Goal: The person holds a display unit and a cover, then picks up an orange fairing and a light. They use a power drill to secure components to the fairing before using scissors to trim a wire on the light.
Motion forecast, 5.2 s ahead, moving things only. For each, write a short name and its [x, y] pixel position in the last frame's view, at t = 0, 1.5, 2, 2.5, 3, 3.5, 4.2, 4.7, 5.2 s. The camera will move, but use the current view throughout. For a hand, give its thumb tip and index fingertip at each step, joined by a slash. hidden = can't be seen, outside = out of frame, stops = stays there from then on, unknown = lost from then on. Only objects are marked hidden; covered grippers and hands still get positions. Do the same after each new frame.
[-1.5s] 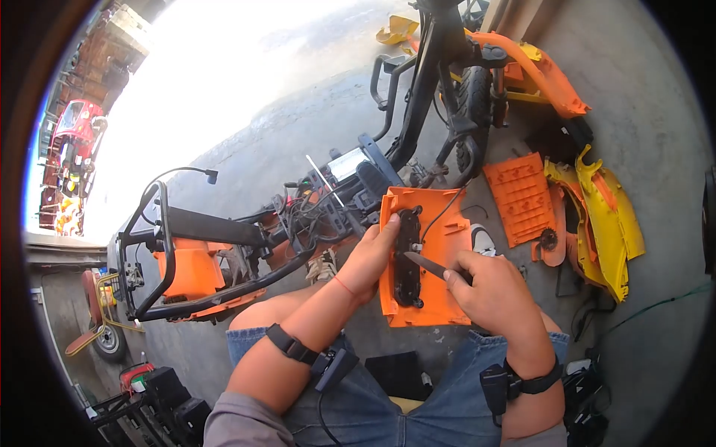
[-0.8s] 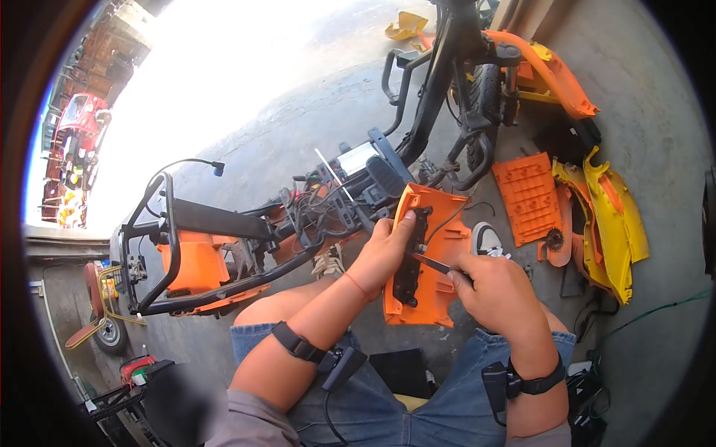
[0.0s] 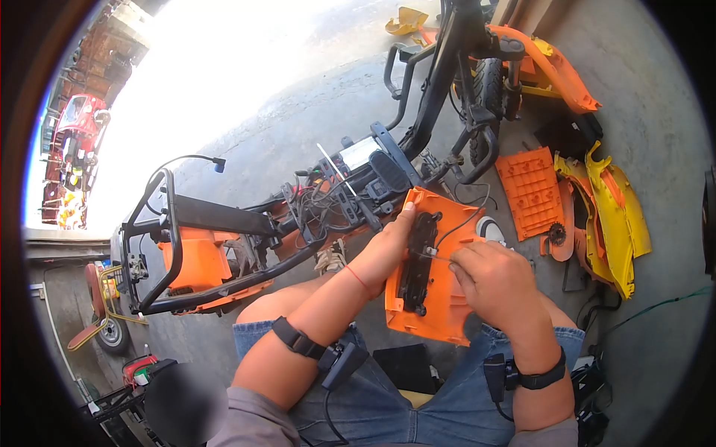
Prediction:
orange fairing with light unit: [432, 266] [430, 266] [425, 267] [454, 302] [399, 299] [386, 310] [410, 312] [431, 328] [382, 309]
black-handled knife: [447, 260] [449, 269] [480, 236] [626, 364] [503, 396] [487, 334] [491, 304] hidden hidden
teal cordless power drill: hidden hidden hidden hidden [485, 397] [485, 397] [491, 375] [609, 416] [527, 445]
left hand: [412, 205]/[434, 223] [422, 216]/[409, 239] [420, 228]/[409, 232] [450, 295]/[460, 266] [403, 284]/[412, 273] [391, 304]/[402, 296] [394, 302]/[402, 290] [388, 309]/[408, 286] [317, 281]/[354, 254]
right hand: [463, 269]/[470, 268] [462, 275]/[471, 277] [496, 249]/[505, 256] [643, 377]/[636, 371] [507, 397]/[508, 395] [491, 340]/[488, 341] [478, 380]/[479, 380] [592, 432]/[596, 403] [527, 414]/[531, 338]

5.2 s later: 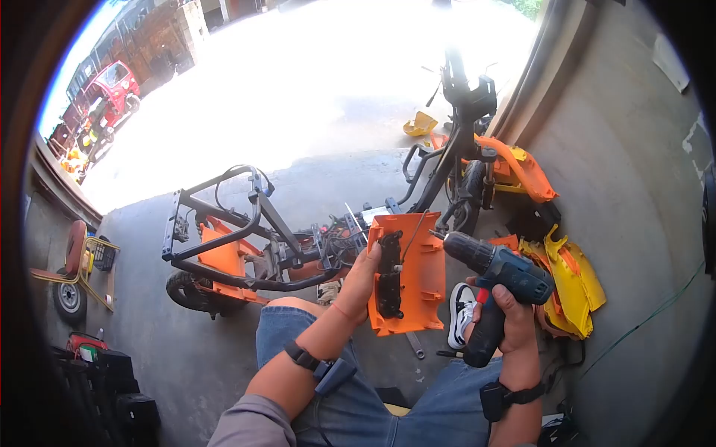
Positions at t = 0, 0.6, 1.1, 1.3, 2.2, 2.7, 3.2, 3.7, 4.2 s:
orange fairing with light unit: [406, 273] [400, 233] [396, 234] [396, 236] [363, 212] [343, 228] [340, 259] [345, 222] [336, 237]
teal cordless power drill: [503, 279] [457, 245] [449, 244] [448, 246] [502, 235] [510, 236] [494, 237] [486, 236] [474, 237]
thin screwdriver bit: [436, 235] [393, 237] [387, 240] [386, 241] hidden hidden hidden hidden hidden
left hand: [376, 244]/[393, 241] [377, 210]/[386, 212] [378, 213]/[381, 212] [377, 215]/[380, 213] [320, 207]/[333, 204] [314, 213]/[313, 220] [318, 231]/[310, 229] [315, 209]/[308, 213] [314, 229]/[305, 230]
right hand: [500, 290]/[492, 267] [444, 265]/[442, 257] [437, 265]/[436, 254] [438, 267]/[437, 256] [491, 235]/[483, 238] [496, 238]/[487, 242] [477, 239]/[470, 244] [470, 242]/[465, 247] [462, 242]/[458, 246]

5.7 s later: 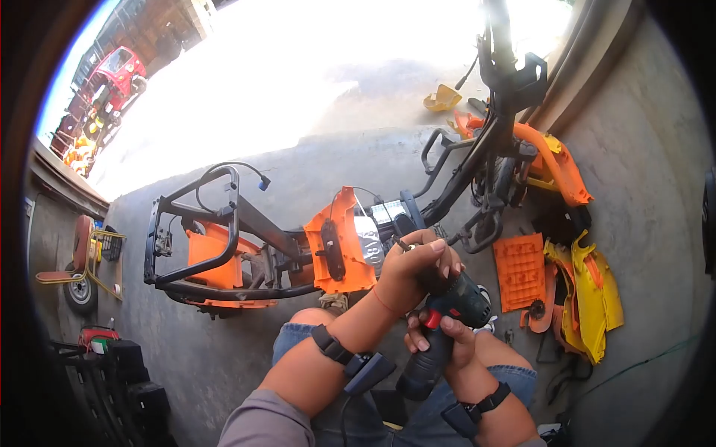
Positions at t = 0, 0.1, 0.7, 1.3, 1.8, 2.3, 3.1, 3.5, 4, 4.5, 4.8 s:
teal cordless power drill: [450, 306] [450, 303] [434, 297] [439, 309] [442, 321] [442, 321] [459, 386] [459, 407] [457, 434] outside [456, 345]
thin screwdriver bit: [399, 242] [399, 243] [411, 247] [432, 267] [306, 313] [192, 340] hidden hidden hidden hidden hidden
left hand: [438, 243]/[432, 263] [437, 241]/[430, 261] [448, 250]/[443, 265] [467, 265]/[458, 274] [469, 255]/[468, 263] [194, 340]/[210, 350] outside outside [273, 446]/[272, 442] outside [442, 356]/[433, 359]
right hand: [450, 322]/[424, 318] [457, 312]/[424, 303] [450, 298]/[416, 306] [427, 308]/[421, 316] [437, 307]/[430, 317] [437, 313]/[439, 332] [445, 369]/[454, 381] [466, 360]/[473, 355] [446, 408]/[448, 414] unknown

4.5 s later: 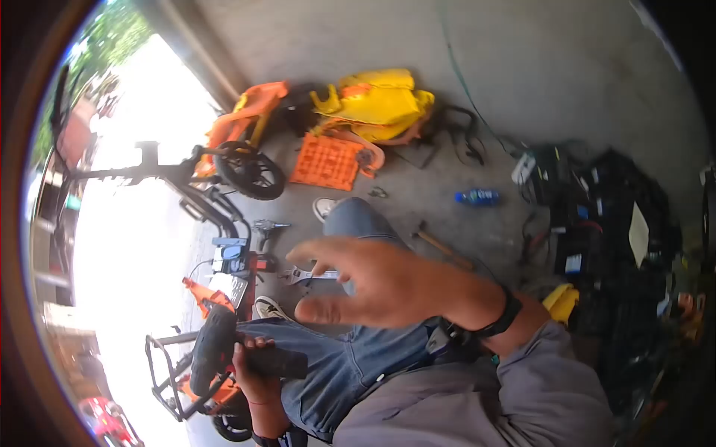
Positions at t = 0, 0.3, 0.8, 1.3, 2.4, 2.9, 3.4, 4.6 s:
teal cordless power drill: [222, 349] [227, 273] [225, 269] [228, 269] [220, 292] [227, 301] [240, 305] [259, 292]
left hand: [234, 351]/[246, 336] [239, 284]/[248, 289] [252, 277]/[249, 281] [242, 281]/[239, 284] [234, 317]/[229, 315] [236, 323]/[231, 319] [250, 327]/[245, 321] [268, 317]/[263, 311]
right hand: [324, 314]/[315, 262] [510, 310]/[508, 313] [426, 389]/[424, 392] [437, 392]/[438, 390] [460, 367]/[457, 368] [457, 363]/[455, 362] [458, 361]/[455, 362] [434, 371]/[433, 374]

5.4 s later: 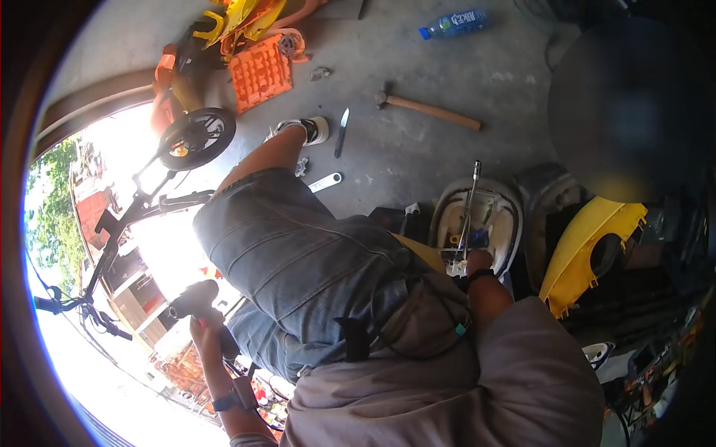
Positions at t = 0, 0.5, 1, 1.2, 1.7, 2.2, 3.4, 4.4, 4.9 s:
teal cordless power drill: [198, 301] [205, 302] [204, 299] [185, 290] [171, 270] [166, 284] [177, 271] [180, 257] [181, 257]
short metal driver bit: hidden hidden hidden hidden [107, 299] [132, 323] [159, 261] [165, 241] [166, 240]
metal T-handle socket wrench: [468, 212] [455, 203] [458, 202] hidden hidden hidden hidden hidden hidden
left hand: [217, 316]/[211, 311] [223, 318]/[216, 311] [221, 311]/[217, 306] [206, 299]/[199, 292] [182, 285]/[180, 274] [175, 293]/[179, 287] [188, 272]/[193, 272] [186, 249]/[197, 241] [190, 249]/[199, 243]
right hand: [471, 256]/[471, 258] [472, 253]/[474, 253] [478, 266]/[480, 262] [463, 239]/[469, 240] [107, 302]/[100, 297] [131, 322]/[128, 322] [169, 281]/[167, 264] [164, 264]/[163, 261] [164, 262]/[163, 258]

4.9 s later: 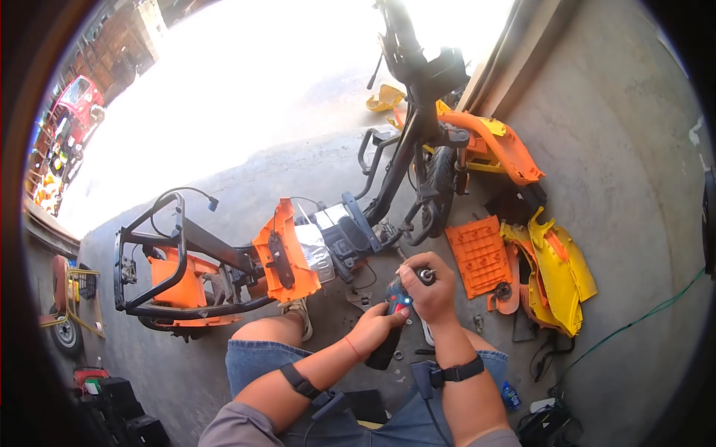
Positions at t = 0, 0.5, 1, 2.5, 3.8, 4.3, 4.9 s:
orange fairing with light unit: [286, 254] [286, 254] [286, 254] [295, 244] [340, 240] [332, 240] [331, 240]
teal cordless power drill: [401, 298] [395, 299] [395, 300] [442, 255] [394, 270] [380, 272] [375, 276]
short metal driver bit: [430, 275] [421, 270] [426, 260] hidden [329, 235] [315, 242] [308, 247]
left hand: [407, 309]/[406, 315] [404, 311]/[401, 319] [408, 310]/[400, 321] [289, 260]/[282, 259] [320, 257]/[312, 226] [314, 257]/[304, 228] [313, 258]/[302, 226]
right hand: [401, 268]/[407, 269] [395, 261]/[402, 264] [398, 256]/[406, 258] [429, 249]/[424, 239] [374, 286]/[377, 273] [361, 284]/[360, 276] [357, 289]/[356, 281]

